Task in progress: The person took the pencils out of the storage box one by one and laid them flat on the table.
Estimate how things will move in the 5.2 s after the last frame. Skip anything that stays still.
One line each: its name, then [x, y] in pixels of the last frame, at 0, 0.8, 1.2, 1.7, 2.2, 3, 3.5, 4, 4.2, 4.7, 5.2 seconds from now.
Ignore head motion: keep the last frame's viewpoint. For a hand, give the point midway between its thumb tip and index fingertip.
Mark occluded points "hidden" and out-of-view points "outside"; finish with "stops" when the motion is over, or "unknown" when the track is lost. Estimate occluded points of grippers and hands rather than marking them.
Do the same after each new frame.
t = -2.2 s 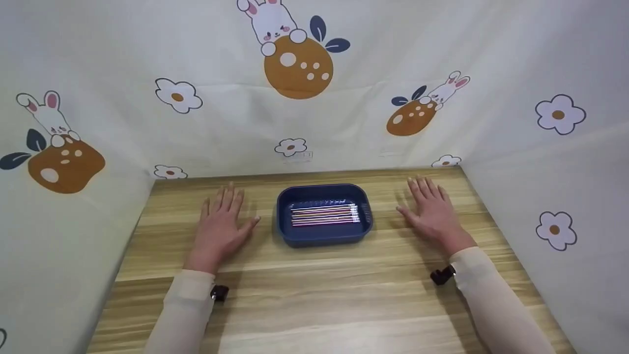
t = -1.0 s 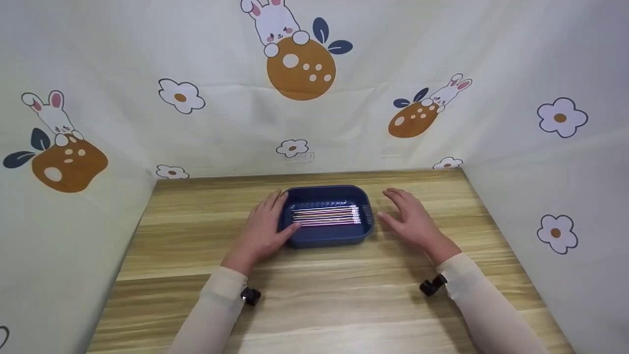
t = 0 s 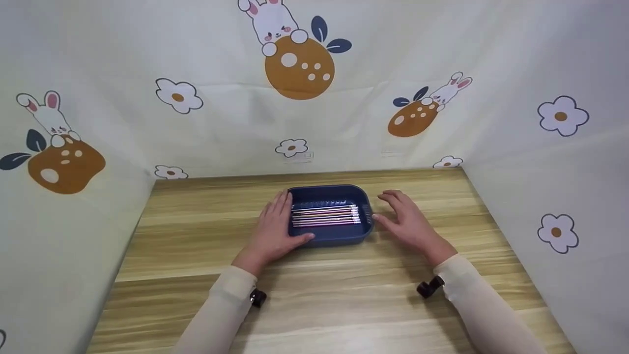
red striped pencil: [327, 224] [327, 224] [327, 224] [327, 224] [326, 228] [326, 230] [328, 222] [330, 211] [340, 206] [373, 201] [392, 196]
right hand: [372, 209] [337, 217] [326, 226] [320, 229] [320, 234] [322, 233] [326, 223] [335, 213] [345, 209] [371, 206] [387, 201]

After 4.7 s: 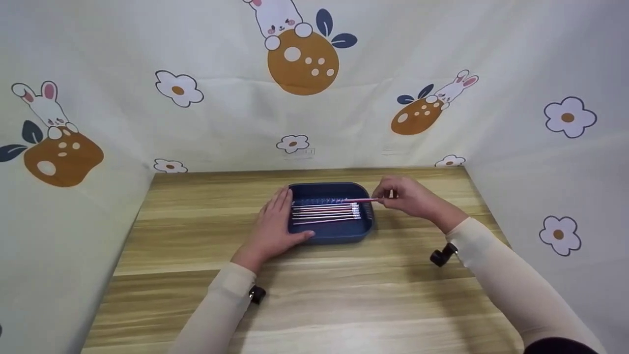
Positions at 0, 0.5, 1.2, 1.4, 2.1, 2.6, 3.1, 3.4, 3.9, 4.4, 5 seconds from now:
red striped pencil: [374, 200] [394, 195] [406, 192] [406, 193] [403, 198] stops
right hand: [373, 204] [388, 199] [400, 196] [400, 197] [397, 201] [394, 200] [394, 200] [394, 198] [388, 194] [369, 199] [342, 212]

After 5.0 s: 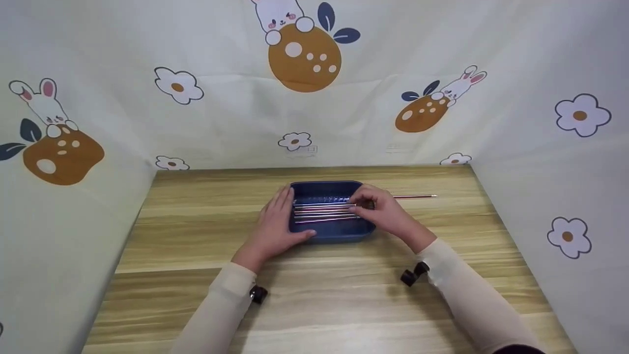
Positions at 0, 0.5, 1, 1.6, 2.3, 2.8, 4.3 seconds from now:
magenta striped pencil: [328, 219] [328, 219] [328, 219] [329, 221] [329, 223] [326, 222] [347, 210]
right hand: [345, 211] [329, 220] [323, 226] [322, 226] [322, 226] [321, 225] [348, 215]

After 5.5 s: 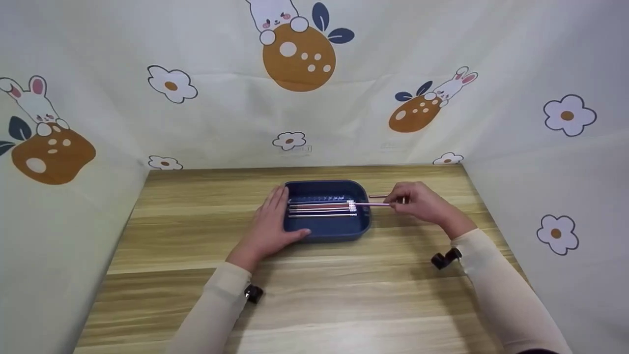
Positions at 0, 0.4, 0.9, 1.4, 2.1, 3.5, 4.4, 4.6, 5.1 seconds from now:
magenta striped pencil: [387, 205] [398, 202] stops
right hand: [385, 208] [394, 205] [401, 204] [401, 205] [396, 205] [394, 206] [372, 199] [359, 202] [332, 213]

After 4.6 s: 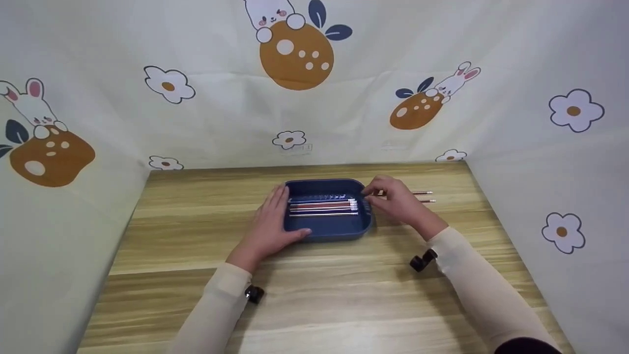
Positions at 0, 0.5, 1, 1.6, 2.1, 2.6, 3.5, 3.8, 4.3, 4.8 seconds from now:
right hand: [360, 200] [333, 212] [323, 217] [319, 219] [321, 219] [320, 220] [320, 218] [321, 216] [322, 216] [330, 214]

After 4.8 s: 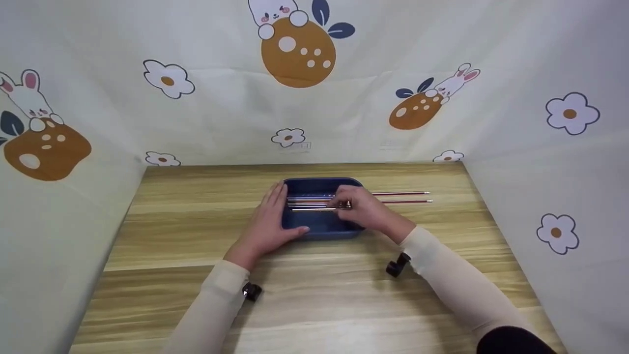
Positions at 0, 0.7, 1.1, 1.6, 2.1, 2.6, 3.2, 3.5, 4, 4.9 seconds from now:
yellow striped pencil: [328, 209] [348, 210] [361, 209] [377, 207] [392, 205] [403, 203] [408, 203] [406, 204] stops
right hand: [328, 213] [348, 214] [359, 213] [377, 210] [391, 208] [403, 207] [407, 207] [407, 207] [403, 210] [401, 211]

